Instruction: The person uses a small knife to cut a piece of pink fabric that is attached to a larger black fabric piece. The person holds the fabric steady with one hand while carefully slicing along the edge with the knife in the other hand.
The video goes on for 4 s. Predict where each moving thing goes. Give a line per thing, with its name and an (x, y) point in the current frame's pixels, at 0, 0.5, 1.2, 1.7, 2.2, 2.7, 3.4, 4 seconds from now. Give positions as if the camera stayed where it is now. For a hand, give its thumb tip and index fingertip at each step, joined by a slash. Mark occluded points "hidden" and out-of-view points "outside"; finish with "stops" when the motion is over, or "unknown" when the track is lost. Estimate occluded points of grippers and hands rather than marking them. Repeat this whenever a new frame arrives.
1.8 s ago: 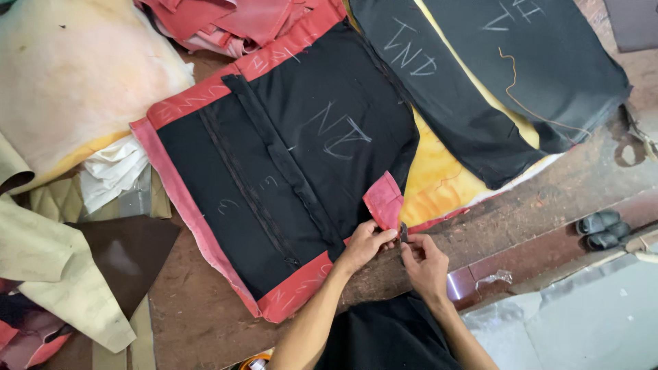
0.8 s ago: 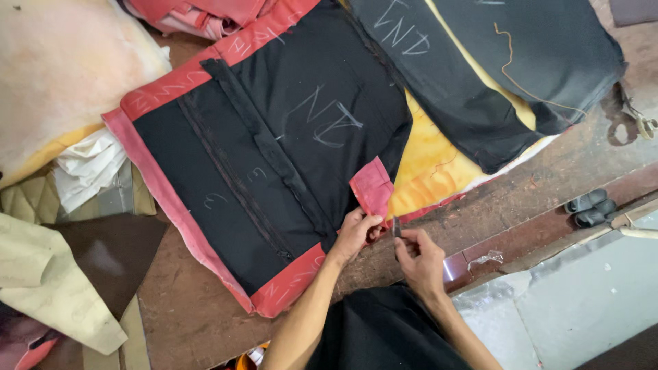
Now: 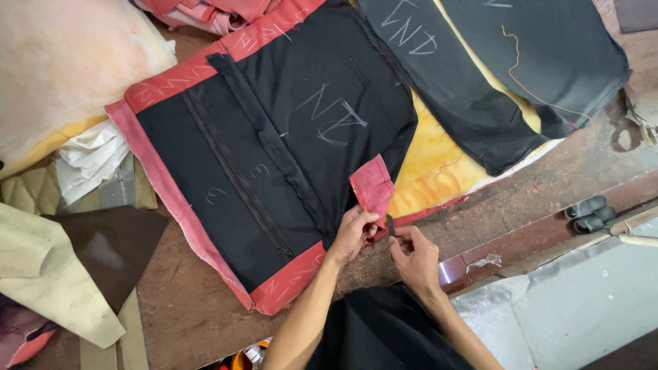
small knife: (391, 227) (396, 239) (389, 242) (385, 228) (388, 233) (386, 233) (384, 232) (411, 246)
left hand: (375, 214)/(377, 212) (373, 214)/(376, 210) (368, 209)/(373, 205) (368, 211)/(373, 209) (367, 210)/(371, 208) (369, 212)/(374, 210) (365, 210)/(367, 212) (392, 217)/(392, 216)
right hand: (393, 238)/(397, 234) (397, 253)/(401, 248) (391, 252)/(396, 247) (387, 240)/(390, 236) (391, 245)/(395, 241) (387, 246)/(391, 242) (385, 243)/(389, 240) (410, 257)/(413, 252)

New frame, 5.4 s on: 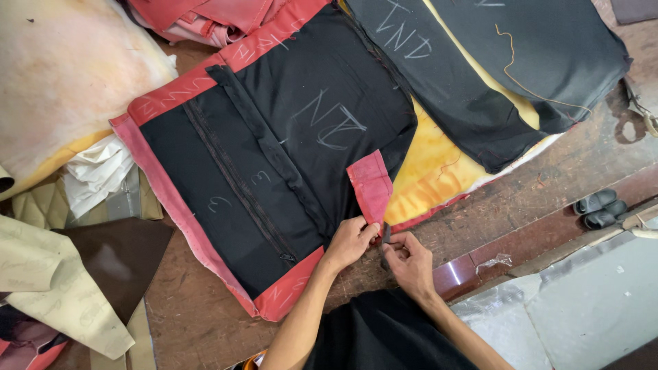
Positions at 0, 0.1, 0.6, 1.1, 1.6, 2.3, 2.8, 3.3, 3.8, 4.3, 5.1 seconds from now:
small knife: (386, 237) (385, 237) (383, 235) (383, 238) (374, 249) (371, 235) (372, 241) (370, 239) (367, 243) (395, 249) (385, 247)
black fabric cover with pink-red trim: (280, 154) (279, 154) (279, 152) (279, 154) (279, 152) (279, 152) (279, 154) (278, 155) (277, 154) (281, 155) (293, 144)
left hand: (377, 224)/(375, 232) (377, 224)/(376, 232) (371, 221)/(373, 231) (366, 220)/(370, 227) (358, 215)/(366, 220) (357, 216)/(360, 223) (356, 217)/(363, 222) (352, 217)/(357, 223) (347, 217)/(351, 224) (366, 220)/(366, 224) (365, 246)/(362, 237)
right hand: (385, 246)/(389, 241) (386, 246)/(390, 241) (384, 244)/(388, 240) (384, 252)/(387, 249) (379, 258)/(381, 254) (373, 247)/(376, 244) (374, 253)/(378, 250) (373, 250)/(375, 246) (372, 255)/(375, 250) (398, 265)/(400, 259) (390, 261)/(391, 253)

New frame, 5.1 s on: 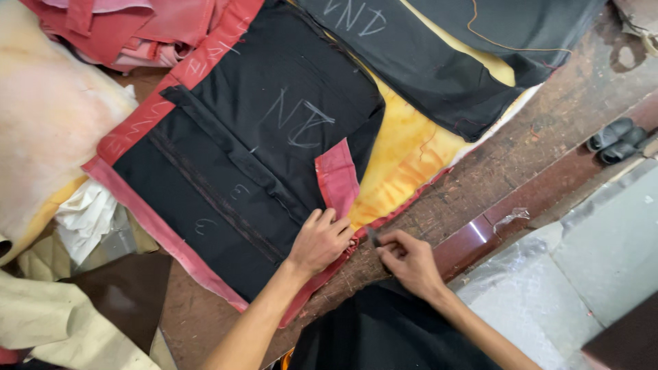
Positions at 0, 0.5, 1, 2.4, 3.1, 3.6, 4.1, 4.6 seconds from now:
small knife: (373, 237) (361, 243) (358, 241) (356, 245) stops
left hand: (349, 241)/(345, 233) (350, 246)/(339, 238) (351, 248)/(339, 237) (341, 257)/(335, 240) stops
right hand: (381, 250)/(381, 242) (370, 254)/(371, 247) (364, 250)/(365, 244) (363, 255)/(364, 249) stops

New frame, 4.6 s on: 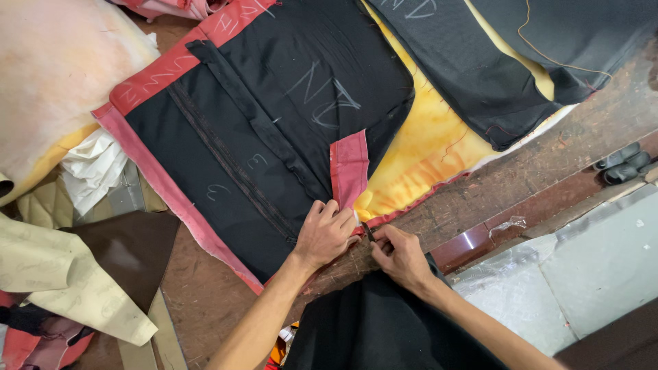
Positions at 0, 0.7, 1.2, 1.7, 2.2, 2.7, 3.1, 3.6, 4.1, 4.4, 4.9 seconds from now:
small knife: (368, 232) (372, 240) (410, 211) (422, 194) (383, 236) (372, 239) (368, 233) (369, 238) (366, 236) (374, 245) (379, 242)
left hand: (360, 240)/(349, 224) (358, 243)/(346, 226) (353, 220)/(353, 212) (367, 226)/(383, 220) (356, 237)/(364, 225) (356, 238)/(358, 225) (354, 236)/(357, 226) (354, 241)/(349, 227) (353, 241)/(348, 228) (354, 239)/(349, 228) (349, 241)/(368, 227)
right hand: (373, 244)/(376, 239) (376, 250)/(379, 244) (411, 214)/(412, 210) (426, 194)/(428, 191) (387, 250)/(388, 242) (378, 251)/(379, 242) (375, 246)/(376, 239) (375, 250)/(375, 243) (373, 249)/(375, 243) (381, 260)/(381, 252) (386, 255)/(387, 247)

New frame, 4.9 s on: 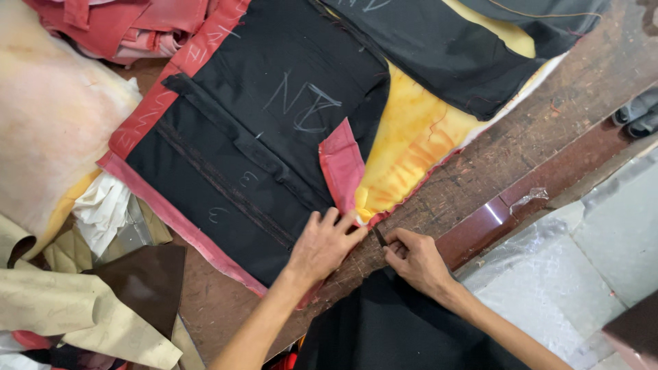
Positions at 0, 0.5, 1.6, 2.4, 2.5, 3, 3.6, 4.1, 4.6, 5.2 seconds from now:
small knife: (380, 237) (369, 244) (366, 247) (392, 182) (383, 180) (387, 177) (387, 183) (397, 189) (398, 182) (402, 183)
black fabric cover with pink-red trim: (257, 144) (260, 144) (257, 142) (265, 141) (268, 138) (283, 134) (261, 138) (244, 154) (243, 157) (248, 154)
left hand: (347, 242)/(363, 226) (348, 245)/(342, 236) (346, 243)/(337, 234) (343, 202)/(332, 186) (341, 204)/(331, 192) (343, 211)/(333, 198) (355, 212)/(324, 184) (361, 213)/(333, 189) (358, 212)/(338, 202) (341, 213)/(333, 216)
right hand: (389, 250)/(388, 242) (377, 254)/(376, 249) (373, 255)/(373, 250) (376, 187)/(385, 172) (364, 202)/(387, 176) (370, 197)/(390, 172) (373, 196)/(380, 176) (382, 196)/(379, 184) (384, 194)/(380, 184) (387, 195)/(383, 189)

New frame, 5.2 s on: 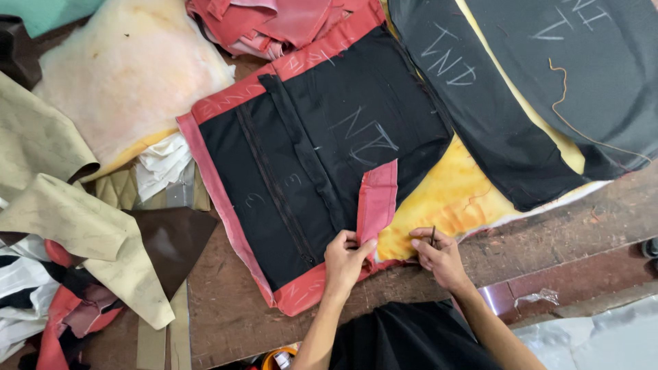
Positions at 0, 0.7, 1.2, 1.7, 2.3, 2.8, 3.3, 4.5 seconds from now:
small knife: (433, 236) (434, 236) (434, 236) (434, 236) (437, 233) (484, 240) (541, 248) (393, 275)
black fabric cover with pink-red trim: (315, 161) (314, 163) (316, 163) (317, 163) (319, 161) (320, 146) (322, 158) (323, 159)
left hand: (373, 241)/(364, 241) (378, 274)/(365, 260) (372, 265)/(360, 260) (378, 266)/(364, 260) (376, 264)/(362, 256) (379, 252)/(365, 246) (400, 255)/(390, 251) (387, 253)/(388, 258)
right hand: (416, 242)/(413, 235) (418, 243)/(413, 235) (418, 242)/(413, 234) (418, 242)/(413, 232) (423, 237)/(421, 226) (563, 183)/(564, 192) (550, 233)/(541, 243) (391, 287)/(396, 282)

